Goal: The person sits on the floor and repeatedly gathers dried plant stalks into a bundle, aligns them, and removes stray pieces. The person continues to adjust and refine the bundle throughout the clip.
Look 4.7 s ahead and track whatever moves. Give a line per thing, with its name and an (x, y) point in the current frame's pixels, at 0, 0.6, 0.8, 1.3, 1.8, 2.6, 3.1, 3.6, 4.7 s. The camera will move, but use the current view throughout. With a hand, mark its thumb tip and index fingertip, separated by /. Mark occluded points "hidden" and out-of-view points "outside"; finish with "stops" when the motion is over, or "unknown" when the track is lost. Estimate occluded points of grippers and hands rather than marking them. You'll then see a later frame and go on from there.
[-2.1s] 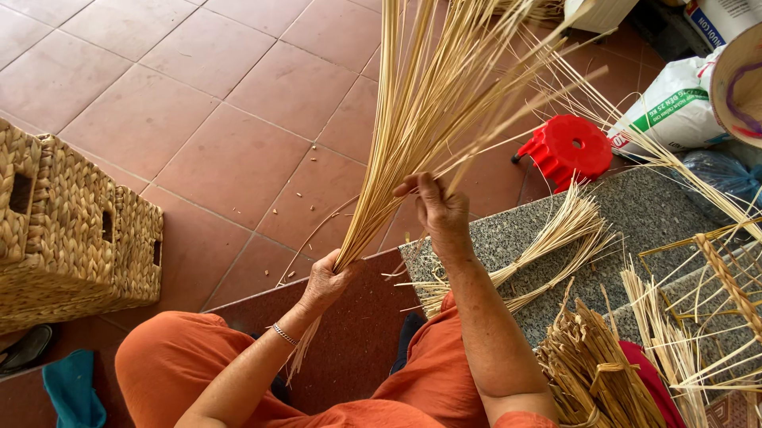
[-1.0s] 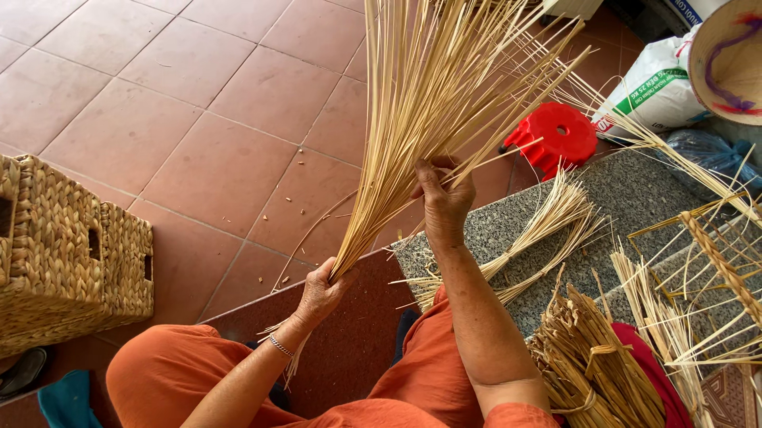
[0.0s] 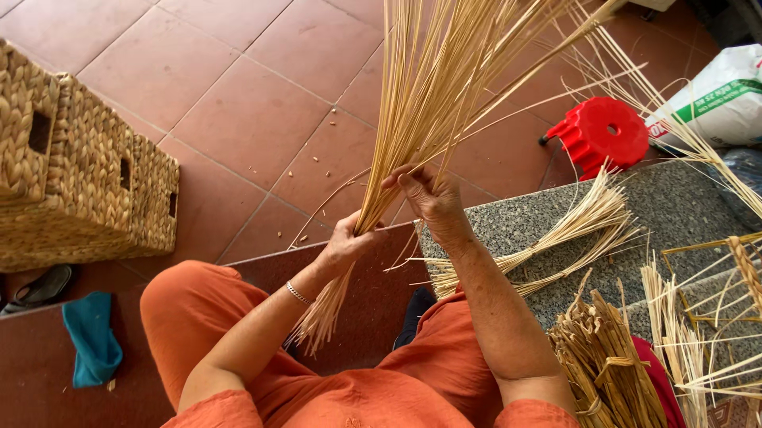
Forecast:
large bundle of golden dried stalks: (402, 131) (380, 154) (363, 155) (357, 150) (353, 159) (358, 135) (310, 154) (236, 161) (317, 154)
small bunch of thin dried stalks: (470, 125) (462, 138) (439, 133) (457, 131) (459, 143) (481, 145) (533, 172) (562, 221) (549, 252)
left hand: (380, 233)/(381, 227) (379, 228)/(388, 216) (364, 210)/(389, 209) (371, 207)/(372, 212) (380, 210)/(384, 207) (391, 204)/(389, 205) (347, 187)/(351, 192) (283, 180)/(285, 181) (358, 198)/(361, 215)
right hand: (405, 175)/(393, 176) (419, 164)/(401, 181) (396, 178)/(382, 187) (407, 170)/(396, 178) (418, 171)/(403, 177) (428, 184)/(413, 189) (541, 163)/(525, 165) (586, 206)/(577, 201) (545, 231)/(554, 230)

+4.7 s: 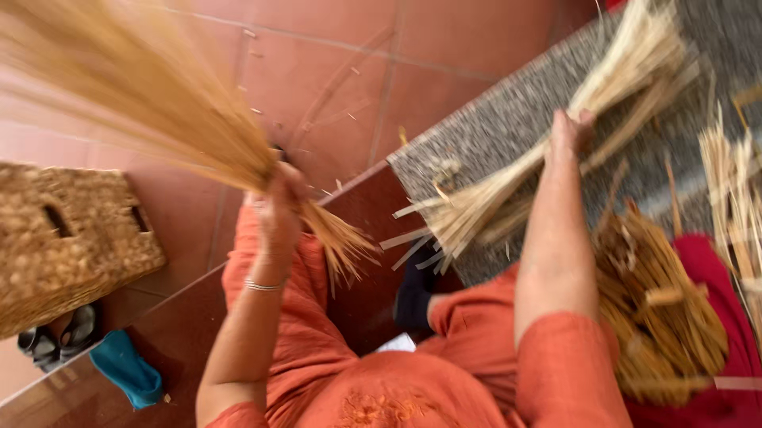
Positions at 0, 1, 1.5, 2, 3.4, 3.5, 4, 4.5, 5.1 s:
large bundle of golden dried stalks: (190, 131) (348, 158) (349, 169) (358, 182) (325, 113) (307, 107) (330, 90) (352, 107) (344, 113)
left hand: (279, 166)/(293, 186) (388, 222)/(384, 187) (387, 217)/(380, 210) (385, 243)/(375, 213) (338, 244)/(393, 237) (334, 241)/(389, 229) (366, 220)/(372, 228) (378, 247)/(380, 246) (367, 245)/(378, 243)
right hand: (562, 99)/(575, 92) (272, 234)/(272, 222) (279, 246)/(280, 223) (294, 254)/(295, 237) (345, 212)/(392, 185) (381, 212)/(437, 190) (425, 247)/(468, 264) (380, 200)/(407, 198) (459, 222)/(455, 210)

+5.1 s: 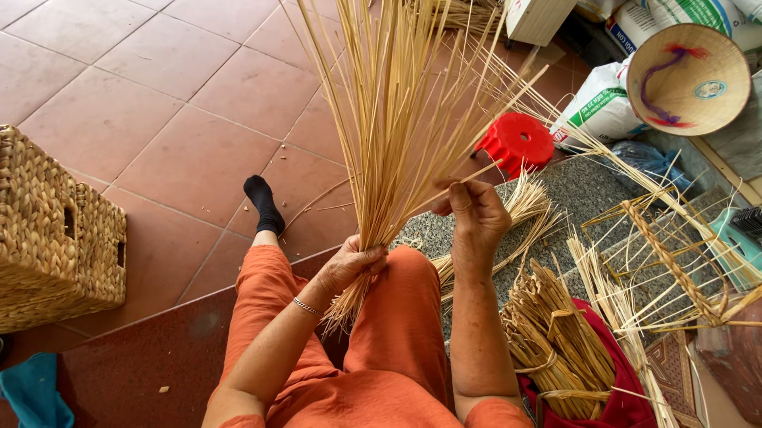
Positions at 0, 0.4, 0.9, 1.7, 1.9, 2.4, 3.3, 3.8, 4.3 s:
large bundle of golden dried stalks: (385, 166) (375, 164) (373, 170) (306, 189) (300, 191) (297, 192) (383, 163) (381, 165) (357, 171)
single thin dried stalk: (458, 184) (546, 149) (467, 187) (573, 209) (517, 241) (491, 253) hidden hidden hidden
single thin dried stalk: hidden hidden hidden hidden hidden hidden (493, 138) (522, 146) (551, 155)
left hand: (379, 248)/(383, 252) (379, 246)/(381, 251) (382, 247)/(380, 254) (351, 262)/(350, 264) (348, 267)/(339, 276) (350, 269)/(342, 277) (386, 263)/(385, 266) (383, 259)/(385, 260) (375, 250)/(370, 262)
right hand: (454, 184)/(451, 185) (622, 117)/(596, 118) (444, 193)/(438, 191) (611, 189)/(605, 184) (550, 213)/(553, 205) (511, 224)/(514, 220) (440, 145)/(440, 135) (506, 127)/(500, 131) (739, 114)/(712, 87)

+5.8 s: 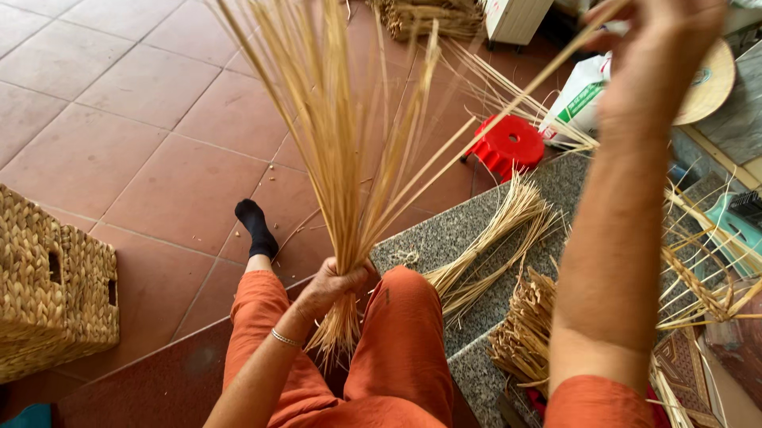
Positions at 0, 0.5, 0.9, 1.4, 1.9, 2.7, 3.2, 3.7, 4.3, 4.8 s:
large bundle of golden dried stalks: (341, 178) (232, 205) (272, 227) (281, 206) (340, 186) (340, 192) (334, 197) (274, 206) (255, 240) (276, 207)
single thin dried stalk: (512, 105) (505, 199) (503, 235) (501, 262) hidden hidden hidden hidden hidden hidden
single thin dried stalk: hidden hidden hidden hidden hidden (480, 175) (426, 208) (548, 206) (514, 257) hidden
left hand: (362, 270)/(367, 276) (296, 256)/(301, 263) (299, 262)/(317, 261) (324, 265)/(327, 267) (351, 265)/(353, 262) (350, 267)/(354, 271) (352, 268)/(354, 272) (316, 274)/(321, 271) (298, 286)/(306, 281) (322, 274)/(330, 277)

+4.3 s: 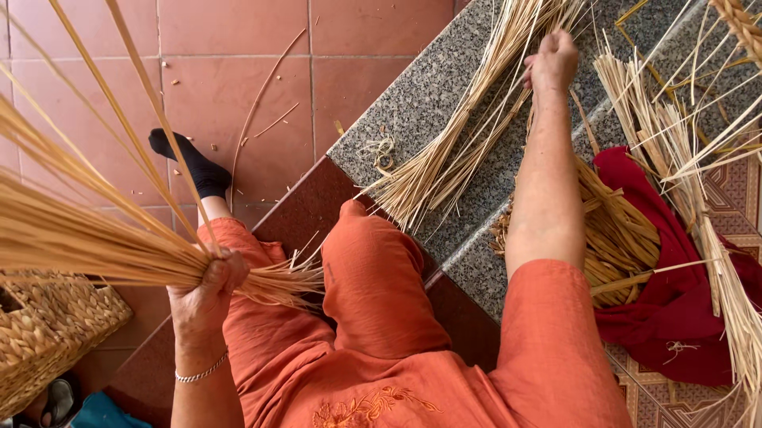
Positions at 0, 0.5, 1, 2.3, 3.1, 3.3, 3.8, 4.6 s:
large bundle of golden dried stalks: (113, 244) (127, 170) (139, 141) (197, 125) (165, 139) (162, 145) (160, 152) (191, 140)
single thin dried stalk: hidden hidden (168, 19) outside outside outside outside (354, 99)
left hand: (217, 268)/(226, 255) (249, 230)/(261, 230) (261, 237)/(274, 235) (293, 248)/(302, 238) (273, 236)/(282, 223) (260, 229)/(276, 217) (260, 226)/(274, 223) (274, 226)/(290, 221)
right hand: (551, 30)/(561, 27) (425, 32)/(419, 29) (176, 144)/(195, 106) (196, 93)/(226, 54) unknown

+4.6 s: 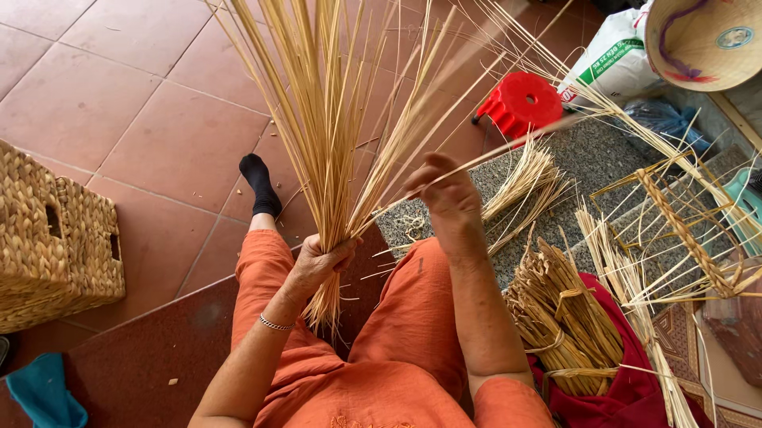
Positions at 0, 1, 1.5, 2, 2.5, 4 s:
large bundle of golden dried stalks: (329, 166) (248, 210) (277, 158) (317, 147) (337, 148) (338, 163)
single thin dried stalk: (476, 162) (492, 240) hidden hidden hidden hidden
left hand: (349, 242)/(359, 244) (308, 253)/(316, 247) (326, 226)/(343, 231) (326, 220)/(361, 228) (338, 233)/(372, 242) (354, 240)/(364, 251)
right hand: (421, 189)/(420, 167) (484, 238)/(482, 235) (466, 177)/(464, 175) (383, 143)/(375, 131) (370, 129)/(382, 94) (478, 114)/(487, 97)

